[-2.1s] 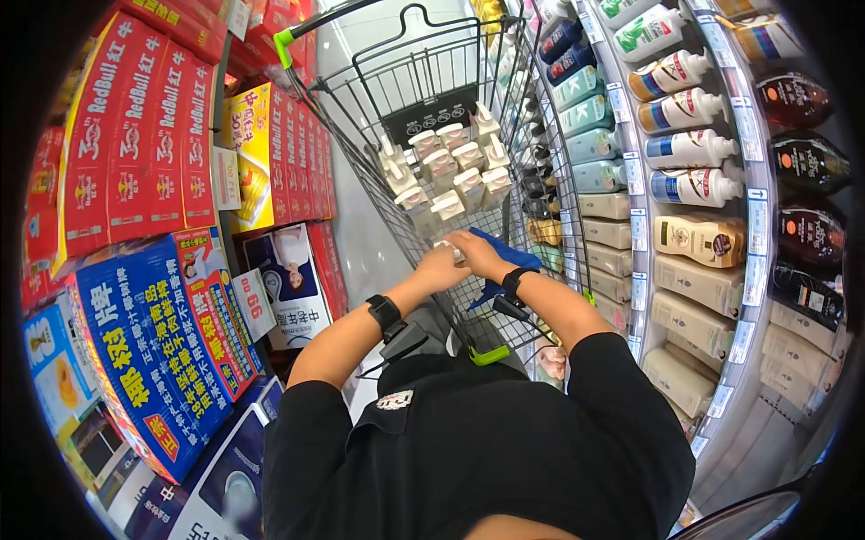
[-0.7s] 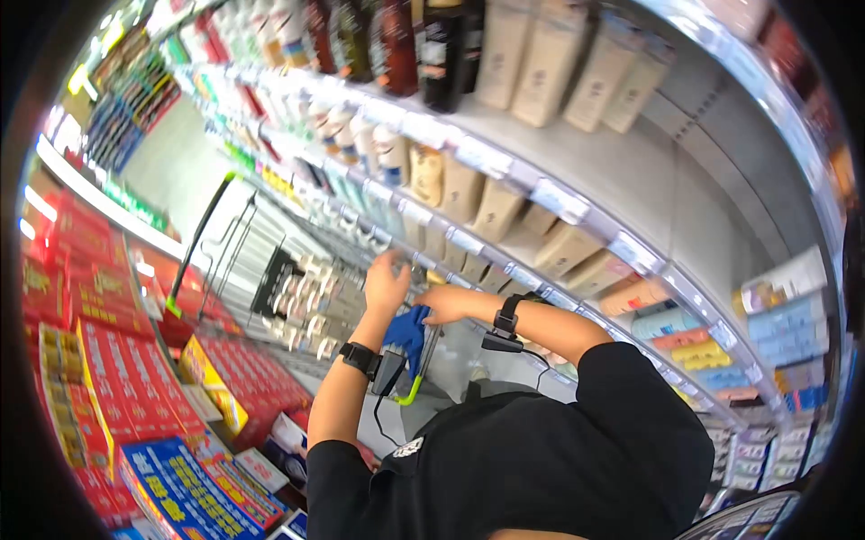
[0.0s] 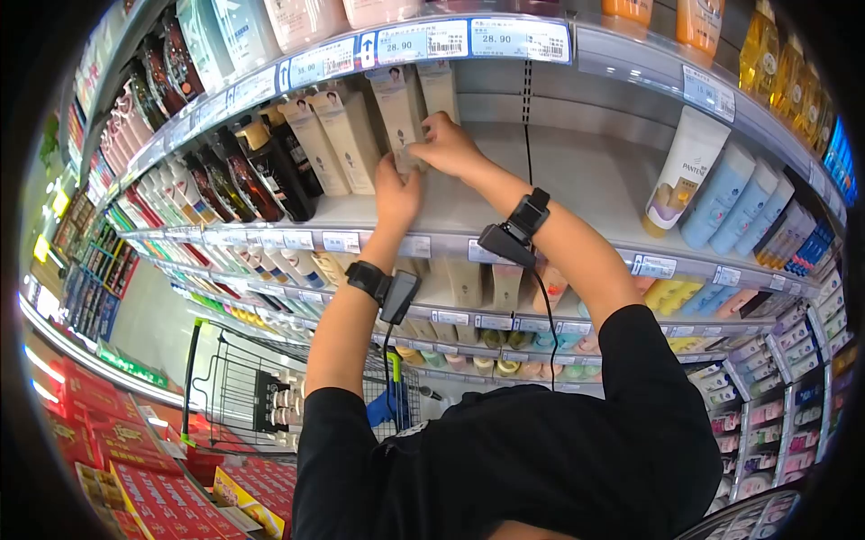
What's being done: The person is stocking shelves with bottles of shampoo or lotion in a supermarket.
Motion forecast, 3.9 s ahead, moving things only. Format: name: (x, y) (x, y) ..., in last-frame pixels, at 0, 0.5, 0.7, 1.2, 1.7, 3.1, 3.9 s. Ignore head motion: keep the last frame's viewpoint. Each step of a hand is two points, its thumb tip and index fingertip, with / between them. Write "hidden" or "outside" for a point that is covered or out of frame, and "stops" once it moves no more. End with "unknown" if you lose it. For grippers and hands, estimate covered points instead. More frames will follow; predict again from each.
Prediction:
cream pump bottle: (401, 119) (399, 112) (398, 113) (405, 125) (399, 171) (328, 412) (333, 424)
left hand: (414, 170)/(392, 153) (426, 176)/(391, 152) (424, 179)/(389, 154) (427, 176)/(385, 151) (432, 208)/(394, 185) (340, 422)/(329, 416) (332, 426)/(333, 427)
right hand: (407, 150)/(428, 124) (384, 129)/(428, 106) (385, 128)/(422, 106) (398, 144)/(418, 118) (413, 224)/(419, 160) (324, 414)/(305, 407) (331, 425)/(315, 415)

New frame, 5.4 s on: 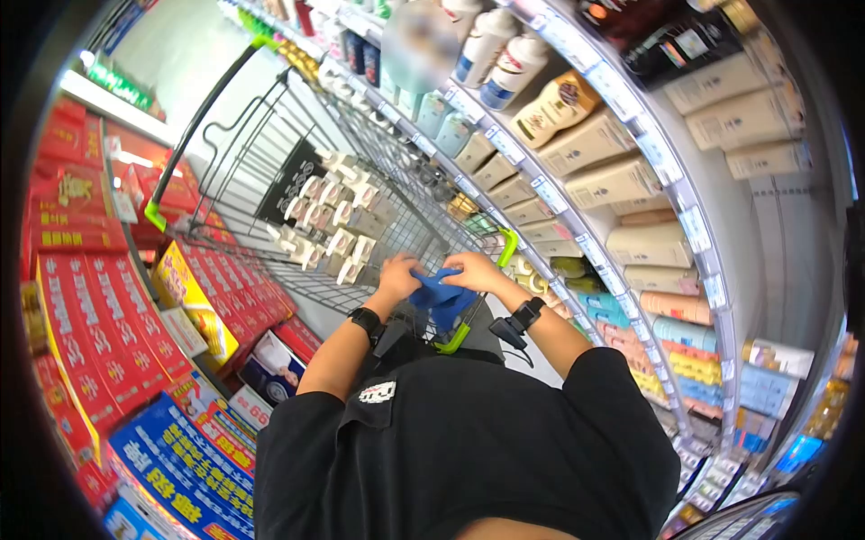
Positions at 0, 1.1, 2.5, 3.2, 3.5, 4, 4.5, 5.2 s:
blue cleaning cloth: (441, 296) (478, 294) (464, 273) stops
wire shopping cart with green corners: (338, 216) (368, 223) (304, 194) stops
cream pump bottle: (743, 119) hidden (759, 124) (776, 149) (816, 246) (712, 234) (404, 207) (356, 217)
left hand: (417, 280)/(417, 273) (469, 343)/(477, 332) (716, 154)/(719, 121) (724, 170)/(734, 126) (761, 236)/(795, 191) (658, 255)/(670, 171) (405, 232)/(389, 194) (390, 232)/(366, 226)
right hand: (444, 283)/(446, 270) (506, 322)/(504, 308) (751, 116)/(767, 118) (766, 146)/(785, 143) (790, 250)/(822, 223) (655, 253)/(699, 175) (412, 228)/(405, 187) (372, 222)/(359, 203)

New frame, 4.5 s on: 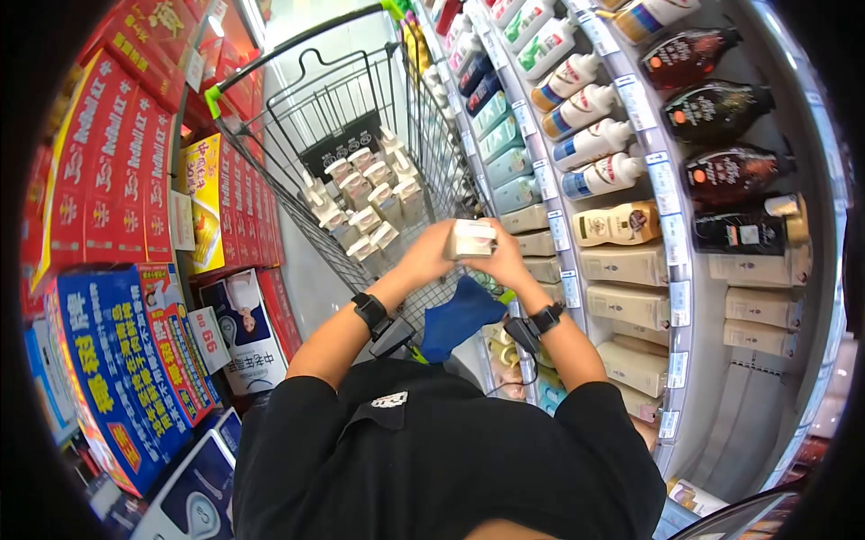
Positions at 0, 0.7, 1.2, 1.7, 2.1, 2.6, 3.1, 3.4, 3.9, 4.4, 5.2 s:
cream pump bottle: (472, 240) (410, 226) (406, 227) (403, 220) stops
cream pump bottle: (757, 269) (757, 269) (757, 269) (757, 269) (757, 269) (757, 259) (762, 255) (759, 254) (766, 305) (750, 370) (535, 348)
left hand: (454, 259)/(459, 221) (429, 249)/(406, 231) (428, 248)/(402, 235) (445, 256)/(435, 251) (549, 270)/(559, 246) (680, 326)/(712, 302) (698, 326)/(730, 300) (694, 324)/(723, 295) (723, 331)/(748, 296) (698, 383)/(722, 342) (491, 361)/(507, 321)
right hand: (463, 260)/(477, 223) (415, 231)/(412, 208) (414, 227)/(404, 206) (448, 216)/(442, 204) (623, 263)/(618, 242) (757, 269)/(770, 284) (752, 255)/(761, 278) (747, 254)/(753, 268) (752, 297)/(755, 290) (731, 384)/(739, 353) (543, 368)/(558, 330)

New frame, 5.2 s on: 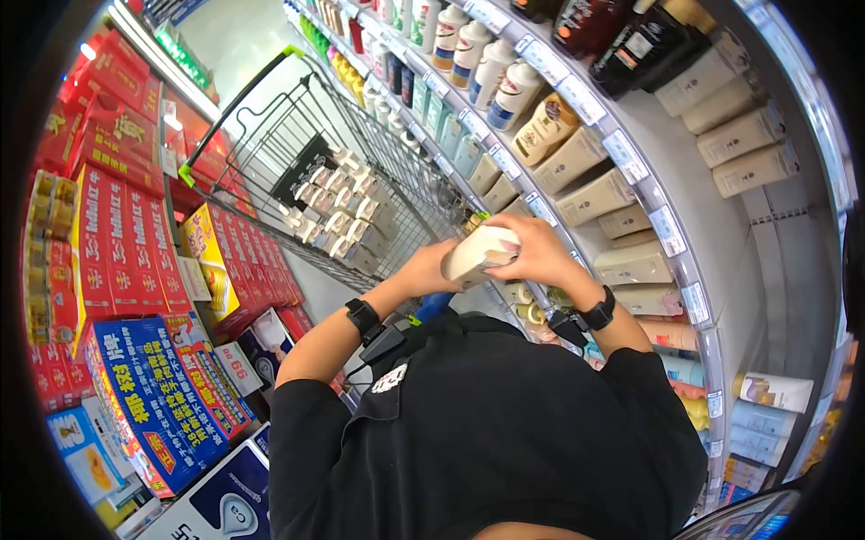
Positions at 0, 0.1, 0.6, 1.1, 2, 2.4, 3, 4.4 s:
cream pump bottle: (478, 254) (455, 253) (382, 254) (375, 266) stops
cream pump bottle: (754, 170) (754, 170) (754, 170) (754, 170) (754, 170) (754, 170) (754, 170) (760, 195)
left hand: (460, 291)/(463, 248) (442, 283)/(443, 244) (393, 268)/(383, 250) (388, 265)/(376, 264) (378, 266)/(375, 266) (430, 235)/(431, 234) (721, 196)/(727, 180) (722, 212)/(743, 188)
right hand: (494, 270)/(490, 226) (461, 268)/(449, 226) (388, 257)/(371, 237) (377, 262)/(359, 253) (381, 265)/(367, 250) (449, 255)/(441, 238) (683, 279)/(686, 262) (754, 196)/(768, 181)

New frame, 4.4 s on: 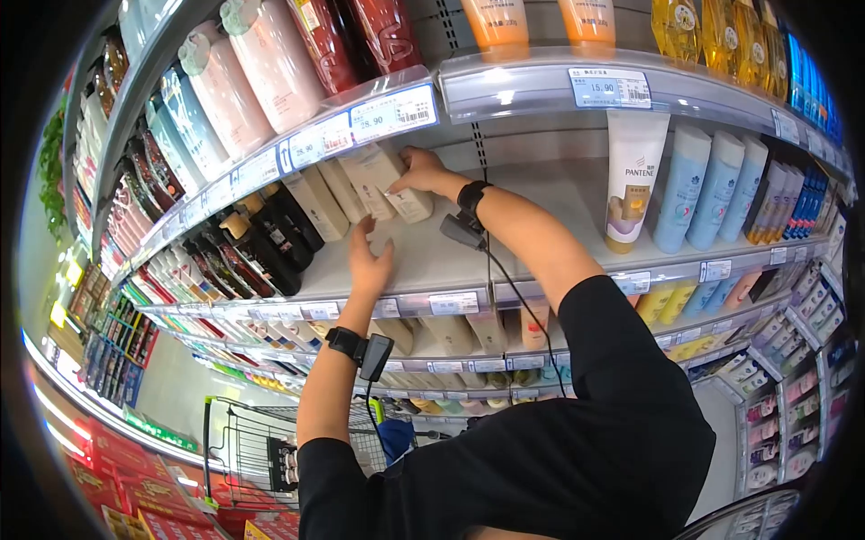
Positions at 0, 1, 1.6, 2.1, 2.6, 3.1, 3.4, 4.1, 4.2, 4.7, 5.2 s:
cream pump bottle: (397, 182) (387, 299) (332, 378) (298, 438) (312, 463) (327, 468) (332, 469) stops
left hand: (387, 243)/(367, 216) (415, 345)/(408, 307) (388, 412)/(370, 381) (342, 453)/(317, 435) (326, 469)/(320, 458) (344, 469)/(345, 468) (350, 468)/(356, 467) (350, 467)/(365, 470) (352, 468)/(365, 467) (304, 401)/(296, 387) (350, 246)/(342, 226)
right hand: (393, 193)/(398, 161) (361, 272)/(363, 262) (340, 382)/(314, 346) (308, 437)/(288, 428) (335, 459)/(322, 455) (341, 461)/(329, 463) (346, 464)/(336, 467) (354, 462)/(338, 456) (359, 460)/(341, 453) (327, 409)/(318, 397) (350, 209)/(361, 188)

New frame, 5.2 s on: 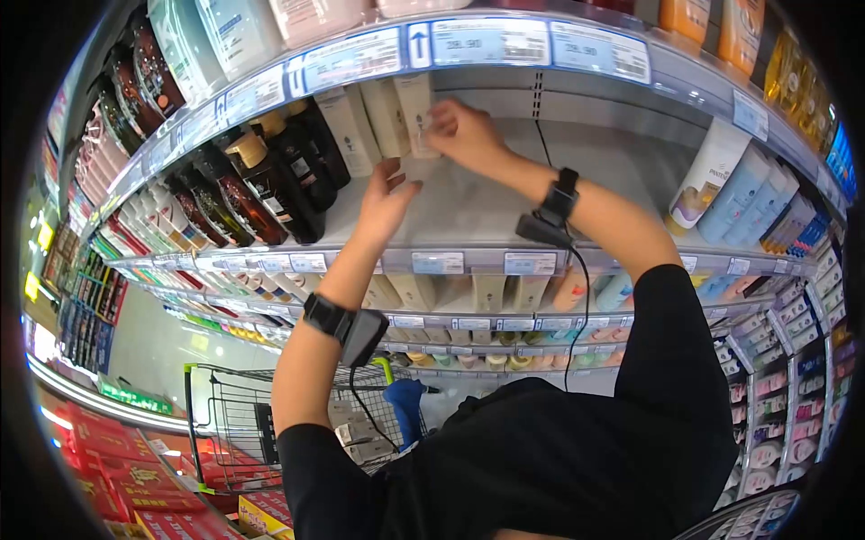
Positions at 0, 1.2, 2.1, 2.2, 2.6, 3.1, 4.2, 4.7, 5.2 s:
cream pump bottle: (418, 115) (433, 150) (291, 390) (280, 401) (281, 420) (328, 419) (336, 421) hidden hidden
left hand: (413, 185)/(397, 160) (460, 181)/(434, 139) (311, 402)/(266, 393) (303, 411)/(263, 403) (296, 425)/(272, 420) (338, 426)/(318, 418) (340, 427)/(326, 422) (322, 408)/(308, 403) (316, 264)/(305, 242)
right hand: (423, 141)/(434, 117) (462, 182)/(441, 122) (304, 384)/(255, 386) (291, 397)/(249, 402) (285, 412)/(265, 413) (332, 408)/(318, 411) (343, 411)/(331, 417) (331, 388)/(319, 386) (332, 244)/(326, 233)

